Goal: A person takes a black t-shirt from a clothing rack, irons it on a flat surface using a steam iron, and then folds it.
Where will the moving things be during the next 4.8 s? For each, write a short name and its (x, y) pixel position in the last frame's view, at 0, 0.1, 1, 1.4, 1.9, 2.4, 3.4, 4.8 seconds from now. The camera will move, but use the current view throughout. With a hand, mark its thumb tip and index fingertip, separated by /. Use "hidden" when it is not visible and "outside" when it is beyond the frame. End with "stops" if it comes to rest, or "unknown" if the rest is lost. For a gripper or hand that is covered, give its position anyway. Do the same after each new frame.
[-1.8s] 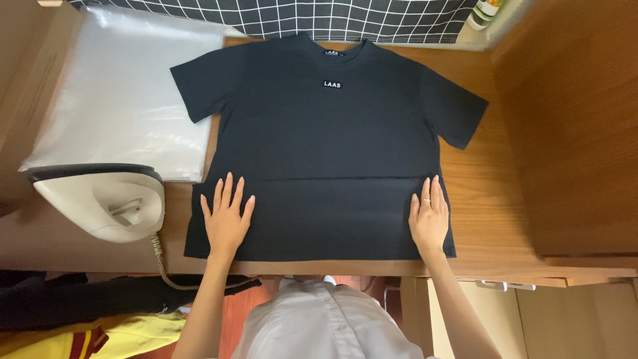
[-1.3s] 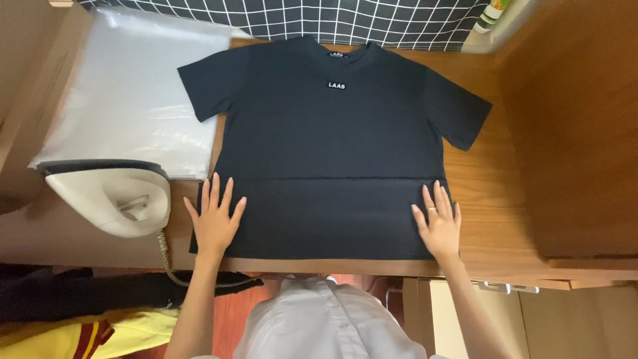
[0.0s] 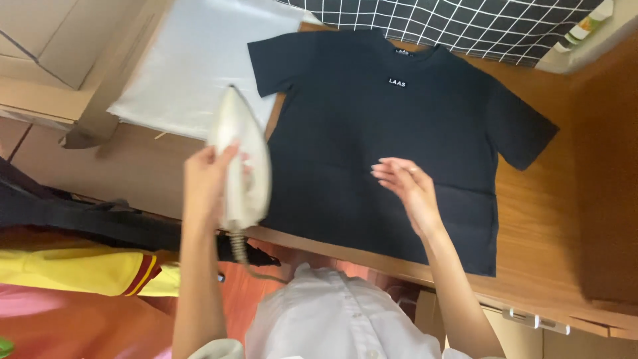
white steam iron: (240, 165) (274, 167) (387, 211) (463, 236) (429, 218) (435, 226) (422, 220) (540, 269)
left hand: (243, 144)/(239, 149) (275, 140)/(280, 154) (366, 181)/(366, 162) (369, 184)/(366, 165) (361, 178)/(366, 160) (371, 183)/(369, 164) (370, 189)/(373, 179) (373, 191)/(377, 178)
right hand: (396, 163)/(383, 160) (375, 166)/(358, 166) (390, 197)/(393, 201) (473, 225)/(463, 234) (433, 207)/(426, 218) (441, 216)/(437, 221) (429, 215)/(426, 224) (553, 251)/(549, 268)

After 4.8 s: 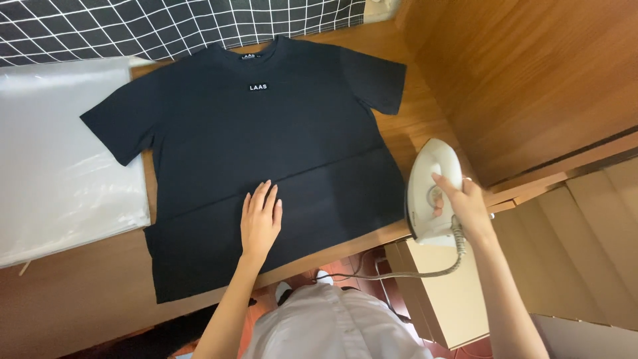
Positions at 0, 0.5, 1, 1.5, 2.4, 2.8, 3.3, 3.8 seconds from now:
white steam iron: (435, 192) (441, 194) (409, 193) (344, 182) (198, 242) (155, 266) (264, 225) (214, 262)
left hand: (280, 201)/(277, 187) (286, 203)/(280, 184) (305, 163)/(308, 161) (365, 169)/(358, 169) (190, 217)/(180, 225) (140, 243)/(132, 254) (271, 200)/(266, 211) (213, 240)/(200, 245)
right hand: (434, 175)/(440, 189) (440, 175)/(446, 186) (411, 179)/(410, 190) (365, 174)/(355, 170) (357, 170)/(354, 155) stops

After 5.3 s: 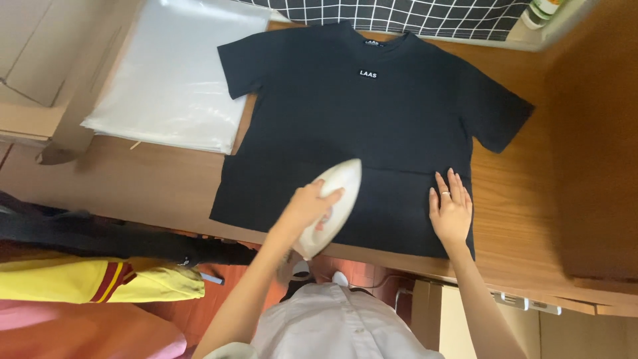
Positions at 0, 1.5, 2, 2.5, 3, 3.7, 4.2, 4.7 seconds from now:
white steam iron: (328, 208) (344, 204) (250, 196) (183, 166) (152, 152) (150, 150) (151, 157) (155, 160)
left hand: (350, 196)/(332, 194) (362, 185)/(346, 192) (251, 168)/(238, 173) (172, 174)/(165, 175) (154, 165)/(146, 161) (154, 172)/(142, 180) (163, 182)/(145, 189) (185, 189)/(179, 210)

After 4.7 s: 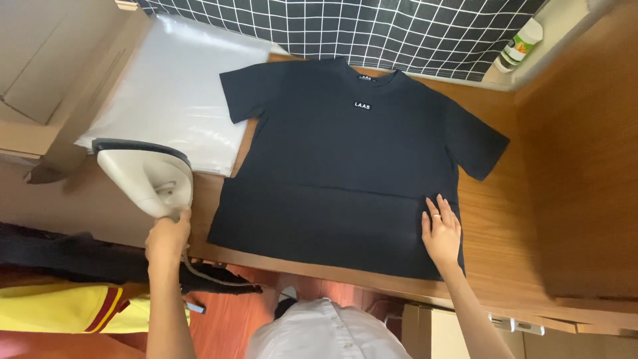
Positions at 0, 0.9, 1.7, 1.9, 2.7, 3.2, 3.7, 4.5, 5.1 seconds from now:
black t-shirt: (349, 166) (349, 166) (349, 166) (355, 166) (354, 166) (353, 164) (353, 163) (358, 153) (375, 177)
white steam iron: (149, 179) (163, 179) stops
left hand: (184, 210)/(175, 232) (309, 146)/(303, 133) (316, 63)/(307, 50) (312, 64)/(306, 55) (308, 90)/(314, 68) (341, 97)/(350, 88) (341, 87)/(345, 86) (332, 62)/(320, 67) (293, 89)/(287, 98)
right hand: (425, 215)/(427, 201) (399, 165)/(404, 150) (418, 81)/(425, 72) (418, 86)/(426, 80) (413, 105)/(413, 81) (384, 92)/(380, 86) (394, 94)/(391, 86) (421, 88)/(429, 86) (521, 123)/(512, 124)

